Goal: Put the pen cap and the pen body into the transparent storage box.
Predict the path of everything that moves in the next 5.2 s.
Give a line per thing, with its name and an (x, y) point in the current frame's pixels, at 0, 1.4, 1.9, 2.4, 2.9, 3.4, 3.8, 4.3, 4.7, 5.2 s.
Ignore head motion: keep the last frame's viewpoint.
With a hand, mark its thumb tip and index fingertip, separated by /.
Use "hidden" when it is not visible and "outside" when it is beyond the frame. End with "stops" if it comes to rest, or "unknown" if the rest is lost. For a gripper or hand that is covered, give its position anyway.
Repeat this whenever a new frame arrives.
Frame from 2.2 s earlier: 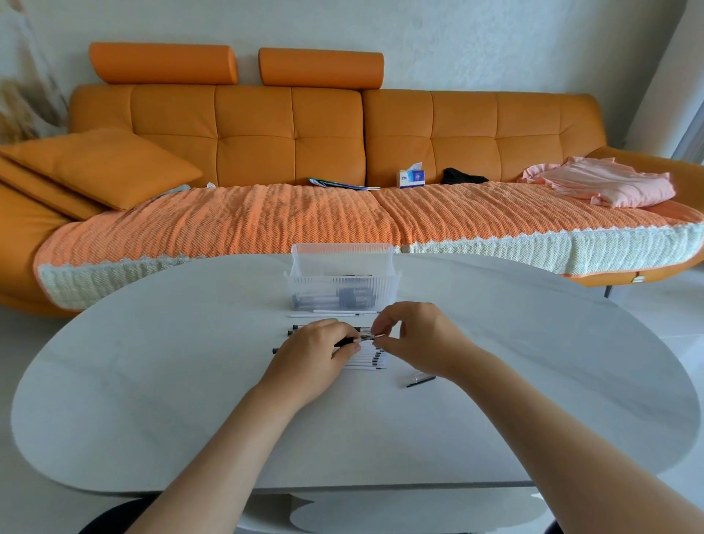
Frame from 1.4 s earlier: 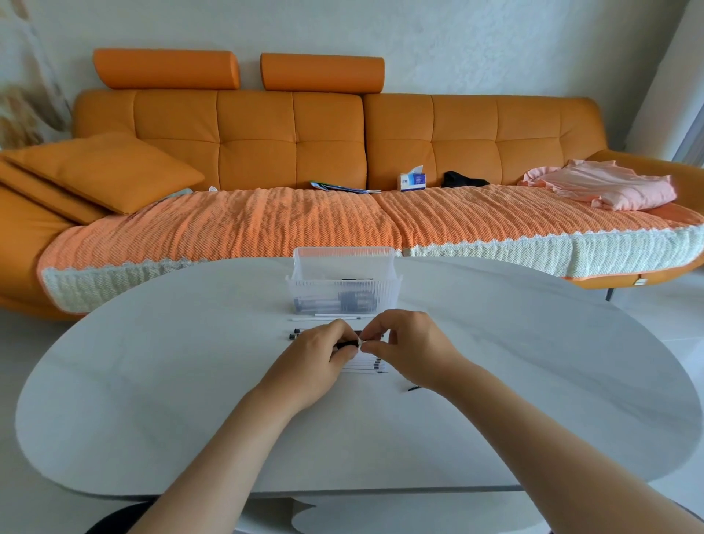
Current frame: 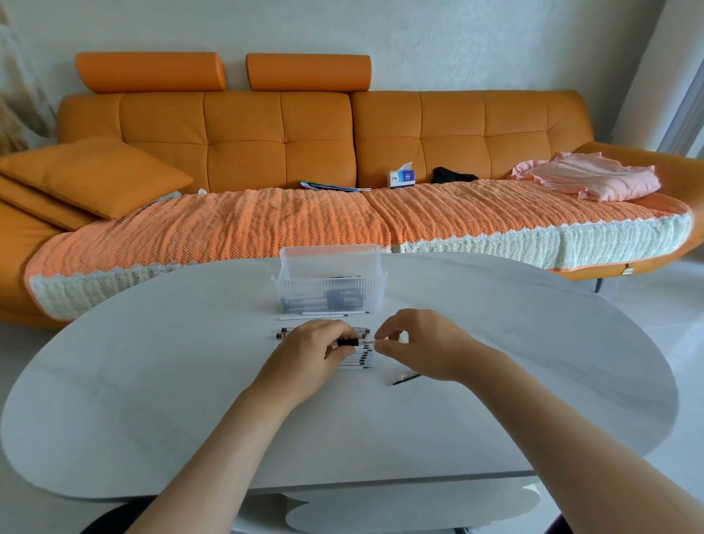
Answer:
clear pen body with black grip: (345, 342) (347, 338) (340, 340) (331, 275) hidden hidden hidden hidden hidden hidden
clear pen cap with black clip: (405, 378) (372, 334) (347, 340) (357, 273) hidden hidden hidden hidden hidden hidden
left hand: (350, 347)/(355, 339) (341, 340)/(348, 340) (337, 341)/(339, 343) (299, 299)/(292, 266) (312, 309)/(306, 269) (329, 317)/(331, 295) (351, 364)/(348, 357) (349, 357)/(342, 366) (344, 336)/(341, 337) (340, 335)/(338, 336)
right hand: (375, 340)/(374, 342) (362, 336)/(358, 341) (349, 342)/(357, 361) (362, 272)/(353, 268) (335, 269)/(337, 286) (361, 275)/(346, 278) (400, 332)/(403, 329) (398, 328)/(395, 333) (380, 329)/(373, 332) (370, 331)/(365, 334)

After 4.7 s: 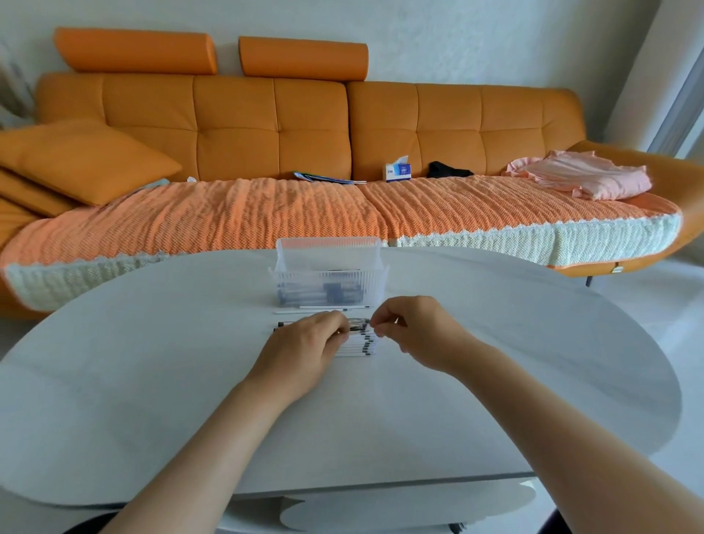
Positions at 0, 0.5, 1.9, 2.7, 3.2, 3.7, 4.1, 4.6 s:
clear pen cap with black clip: hidden hidden (355, 322) (356, 320) (359, 332) (359, 335) hidden hidden
left hand: (345, 331)/(341, 333) (340, 330)/(339, 331) (346, 359)/(349, 337) (331, 324)/(335, 320) (341, 334)/(344, 333) (344, 338)/(347, 336) (334, 335)/(336, 326) (337, 335)/(342, 331)
right hand: (382, 325)/(375, 328) (372, 327)/(366, 330) (360, 310)/(355, 314) (370, 320)/(371, 318) (360, 330)/(364, 343) (363, 332)/(362, 345) (391, 322)/(379, 330) (391, 333)/(387, 320)

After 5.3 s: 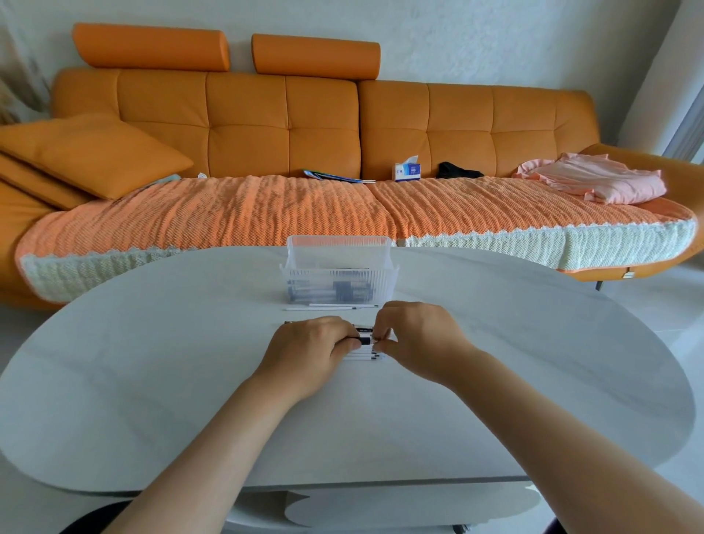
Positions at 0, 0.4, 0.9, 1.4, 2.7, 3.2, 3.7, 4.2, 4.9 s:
clear pen body with black grip: (359, 340) (354, 342) (349, 341) (303, 307) (327, 346) (315, 337) (300, 318) (287, 311) (290, 322)
thin white ink refill: hidden hidden (367, 341) (368, 322) hidden hidden hidden hidden hidden
left hand: (356, 336)/(356, 338) (359, 340)/(353, 337) (357, 340)/(351, 337) (304, 316)/(305, 313) (341, 360)/(341, 342) (328, 344)/(329, 330) (320, 317)/(311, 320) (296, 303)/(299, 305) (304, 316)/(310, 315)
right hand: (374, 342)/(375, 334) (370, 340)/(373, 340) (373, 336)/(374, 341) (403, 320)/(402, 327) (390, 321)/(389, 318) (352, 306)/(339, 299) (356, 299)/(357, 306) (367, 307)/(362, 312) (367, 311)/(364, 310)

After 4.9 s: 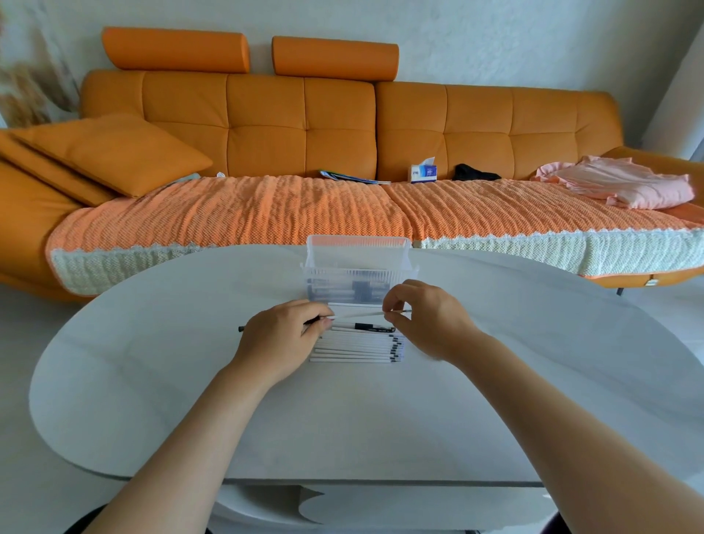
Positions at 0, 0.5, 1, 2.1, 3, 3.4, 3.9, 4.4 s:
clear pen body with black grip: (312, 320) (324, 322) (362, 331) (355, 325) (360, 328) stops
thin white ink refill: (361, 315) (368, 317) (381, 326) hidden hidden hidden hidden hidden
small silver pen tip cone: hidden hidden hidden (413, 334) (409, 333) (395, 318) (378, 327) (377, 325)
left hand: (326, 315)/(331, 314) (338, 319)/(341, 321) (386, 328)/(384, 325) (372, 324)/(375, 326) (373, 326)/(375, 326) (371, 324)/(373, 322) (376, 331)/(377, 327) (370, 329)/(371, 327)
right hand: (387, 311)/(384, 310) (399, 310)/(395, 313) (387, 327)/(391, 323) (436, 319)/(433, 325) (417, 325)/(408, 330) (396, 320)/(392, 313) (382, 329)/(378, 326) (379, 318)/(381, 329)

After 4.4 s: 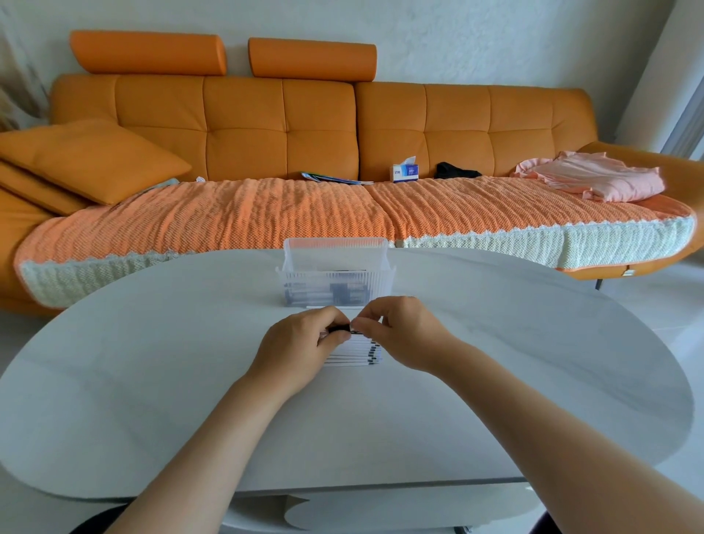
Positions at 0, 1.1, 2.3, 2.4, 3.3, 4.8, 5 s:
clear pen body with black grip: (338, 328) (354, 331) (352, 329) (352, 330) (342, 314) hidden hidden
clear pen cap with black clip: hidden hidden (393, 326) (388, 328) (368, 315) hidden hidden
small silver pen tip cone: (352, 327) (373, 333) (372, 330) (372, 330) hidden hidden hidden
left hand: (346, 332)/(347, 329) (362, 337)/(363, 333) (358, 334)/(362, 331) (357, 334)/(362, 332) (334, 312)/(336, 311) (336, 316)/(342, 300) (342, 324)/(346, 316)
right hand: (354, 320)/(357, 331) (373, 327)/(375, 341) (388, 321)/(380, 327) (381, 323)/(374, 329) (365, 313)/(354, 312) (403, 299)/(387, 301) (413, 313)/(406, 315)

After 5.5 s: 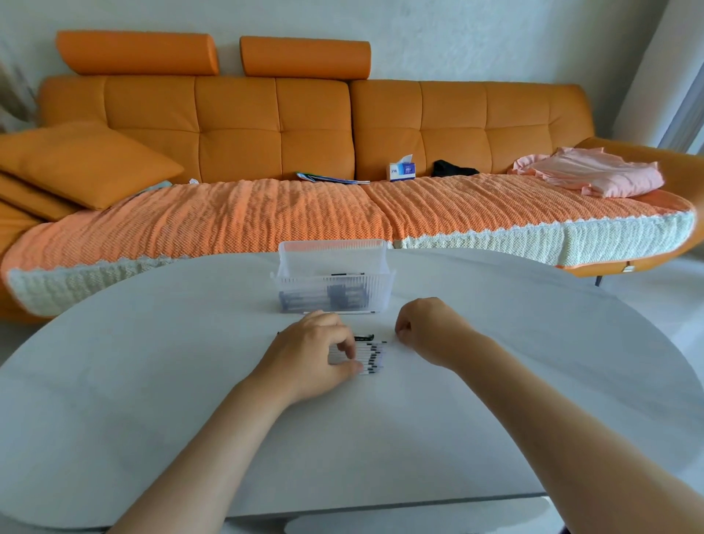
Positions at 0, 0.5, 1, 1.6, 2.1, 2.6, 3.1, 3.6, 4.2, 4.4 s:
clear pen body with black grip: (339, 336) (339, 336) (339, 336) (339, 336) (339, 336) (327, 325) (336, 329) (334, 327) (346, 333) (351, 342)
clear pen cap with black clip: (364, 338) (364, 338) (364, 338) (364, 338) (352, 335) (342, 324) (348, 327) (349, 326) (404, 351) (404, 356)
left hand: (363, 364)/(350, 355) (350, 358)/(345, 358) (346, 347)/(343, 351) (352, 368)/(355, 368) (352, 371)/(348, 358) (318, 331)/(320, 322) (332, 335)/(335, 331) (331, 334)/(334, 329) (339, 337)/(345, 331) (346, 348)/(351, 345)
right hand: (408, 327)/(404, 334) (390, 344)/(388, 342) (378, 347)/(375, 344) (357, 333)/(358, 332) (354, 328)/(358, 331) (351, 316)/(351, 318) (353, 329)/(351, 337) (349, 322)/(356, 334) (404, 356)/(407, 349) (403, 357)/(403, 346)

